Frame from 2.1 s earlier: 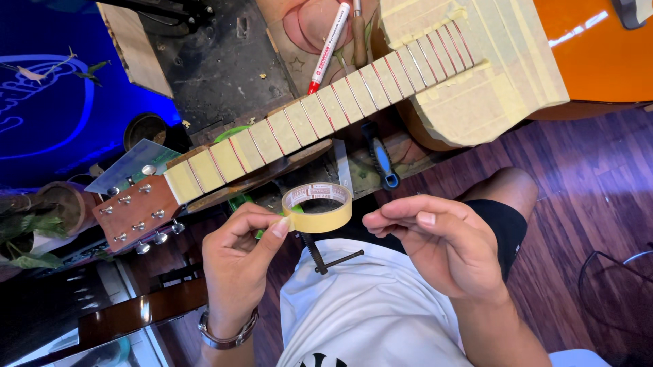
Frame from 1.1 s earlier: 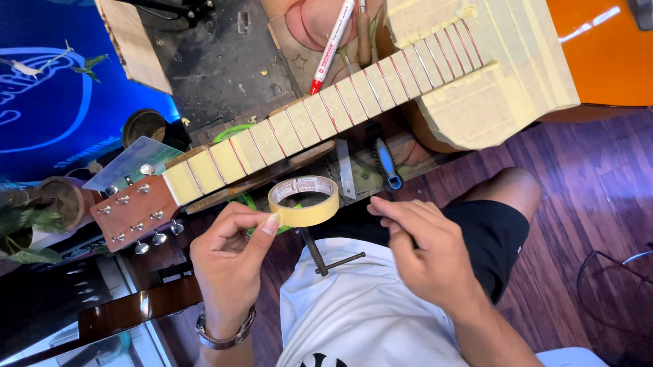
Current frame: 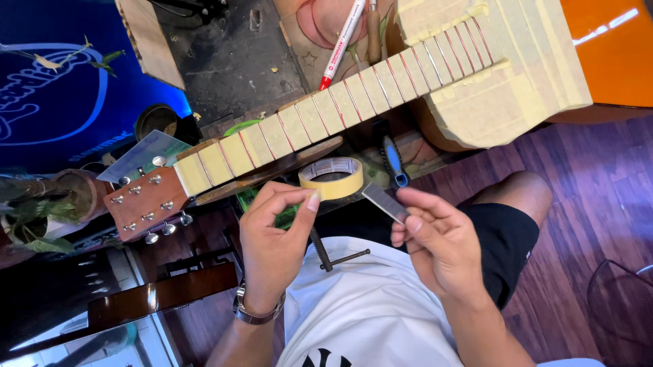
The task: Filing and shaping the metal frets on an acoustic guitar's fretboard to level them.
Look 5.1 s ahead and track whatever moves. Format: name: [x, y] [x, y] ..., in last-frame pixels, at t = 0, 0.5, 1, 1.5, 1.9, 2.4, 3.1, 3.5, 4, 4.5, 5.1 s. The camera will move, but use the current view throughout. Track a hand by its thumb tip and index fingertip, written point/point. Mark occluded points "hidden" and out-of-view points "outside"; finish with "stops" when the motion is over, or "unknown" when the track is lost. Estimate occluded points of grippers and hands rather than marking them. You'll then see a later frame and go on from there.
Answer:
roll of yellow masking tape: [332, 177] [357, 180] [362, 170] [364, 163] [381, 166] [379, 166] [377, 168] [373, 166] [375, 164] [375, 162] [359, 169]
silver utility knife blade: [389, 205] [371, 209] [368, 189] [367, 184] [360, 187] [362, 191] [372, 196] [370, 195] [380, 190] [381, 194] [353, 199]
small piece of yellow masking tape: hidden hidden hidden hidden hidden hidden hidden hidden [378, 202] [375, 204] [343, 209]
left hand: [314, 196]/[318, 197] [324, 195]/[330, 195] [341, 198]/[346, 203] [349, 201]/[354, 199] [352, 204]/[356, 202] [360, 206]/[365, 201] [356, 202]/[362, 203] [358, 203]/[365, 205] [370, 212]/[380, 212] [369, 215]/[377, 216] [326, 219]/[335, 217]
right hand: [411, 221]/[408, 192] [388, 214]/[386, 213] [389, 202]/[394, 207] [385, 199]/[388, 204] [382, 201]/[384, 206] [379, 204]/[382, 211] [384, 211]/[385, 219] [379, 209]/[381, 216] [390, 210]/[391, 222] [381, 210]/[385, 221] [358, 216]/[364, 222]

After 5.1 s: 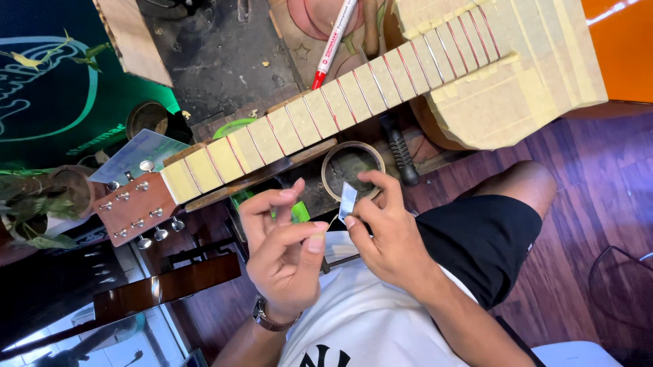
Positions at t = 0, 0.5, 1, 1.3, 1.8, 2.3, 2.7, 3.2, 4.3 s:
roll of yellow masking tape: [353, 171] [329, 194] stops
silver utility knife blade: [347, 202] [325, 198] [373, 166] [368, 157] [370, 165] stops
small piece of yellow masking tape: [333, 219] [285, 220] [300, 216] [334, 211] [353, 221] [361, 230] [364, 228] [365, 235] [375, 246]
left hand: [315, 231]/[324, 228] [269, 234]/[276, 229] [286, 228]/[293, 220] [319, 227]/[332, 216] [352, 222]/[354, 208] [358, 232]/[357, 224] [358, 237]/[357, 231] [360, 245]/[363, 239] [367, 259]/[377, 247]
right hand: [352, 219]/[359, 225] [338, 217]/[345, 225] [381, 193]/[395, 204] [376, 184]/[381, 176] [363, 226]/[367, 223] [367, 232]/[366, 226] [370, 225]/[361, 221] [373, 229]/[376, 206] [394, 245]/[396, 222]

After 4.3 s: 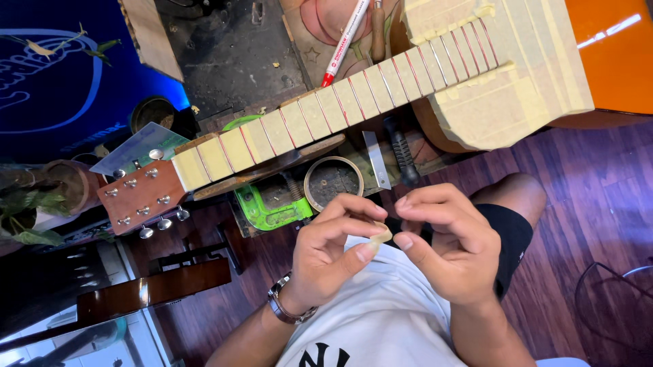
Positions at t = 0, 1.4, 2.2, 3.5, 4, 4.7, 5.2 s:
roll of yellow masking tape: [334, 185] [334, 185] [334, 185] [334, 185] [334, 185] [348, 191] [363, 205]
small piece of yellow masking tape: [382, 234] [403, 244] [384, 228] [404, 226] [367, 218] [304, 201] [320, 217]
left hand: [374, 246]/[383, 235] [392, 247]/[400, 244] [368, 236]/[385, 229] [389, 253]/[404, 228] [356, 254]/[368, 221] [327, 224]/[308, 204] [344, 226]/[323, 221]
right hand: [398, 235]/[402, 213] [413, 243]/[402, 238] [411, 245]/[403, 227] [408, 228]/[400, 221] [400, 232]/[385, 199] [349, 228]/[348, 216] [358, 243]/[364, 233]

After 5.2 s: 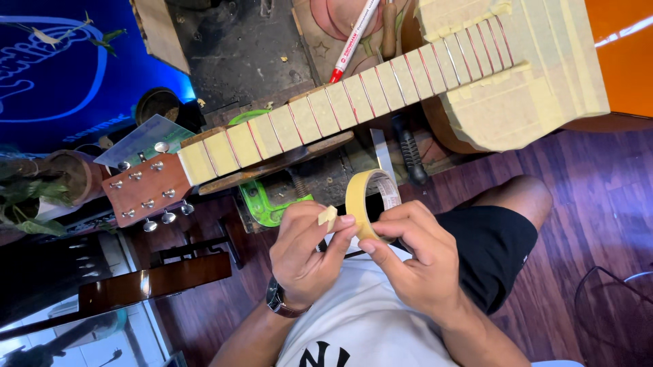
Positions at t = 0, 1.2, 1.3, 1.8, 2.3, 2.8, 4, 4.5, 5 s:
roll of yellow masking tape: [372, 205] [400, 211] [396, 213] [392, 217] [408, 228] [411, 229] [388, 204] [353, 200] [333, 187]
small piece of yellow masking tape: [328, 216] [343, 185] [346, 186] [342, 224] [384, 206] [391, 224] [360, 227] [326, 205] [303, 196]
left hand: [351, 226]/[332, 220] [379, 219]/[346, 186] [374, 221]/[347, 190] [383, 234]/[374, 230] [386, 246]/[384, 210] [400, 244]/[391, 226] [357, 220]/[356, 234] [317, 200]/[326, 214] [309, 198]/[306, 203]
right hand: [366, 243]/[372, 233] [396, 245]/[419, 211] [395, 244]/[413, 207] [394, 232]/[394, 214] [405, 233]/[402, 233] [402, 233]/[402, 233] [376, 230]/[377, 207] [393, 188]/[382, 174] [391, 198]/[395, 167]

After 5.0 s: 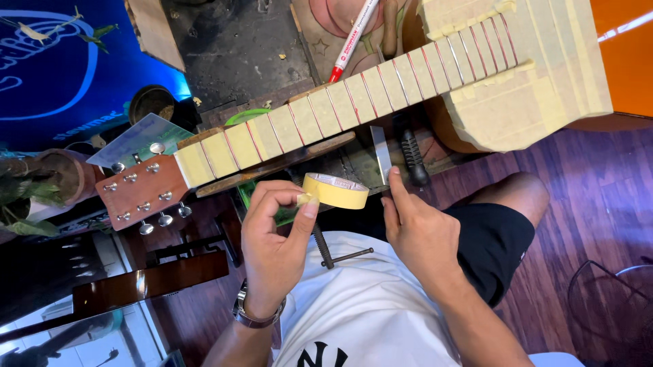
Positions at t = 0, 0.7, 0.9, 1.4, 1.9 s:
roll of yellow masking tape: [336, 191] [343, 192] [348, 195] [355, 195] [361, 199]
silver utility knife blade: [383, 155] [418, 201] [458, 208] [413, 226] [392, 238]
small piece of yellow masking tape: [304, 199] [311, 197] [318, 199] [328, 200] [338, 209]
left hand: [310, 201]/[307, 206] [311, 200]/[314, 202] [318, 201]/[319, 204] [324, 201]/[327, 203] [336, 210]/[339, 213]
right hand: [391, 199]/[395, 167] [453, 219]/[448, 202] [462, 222]/[455, 185] [426, 248]/[416, 218] [388, 239]/[386, 254]

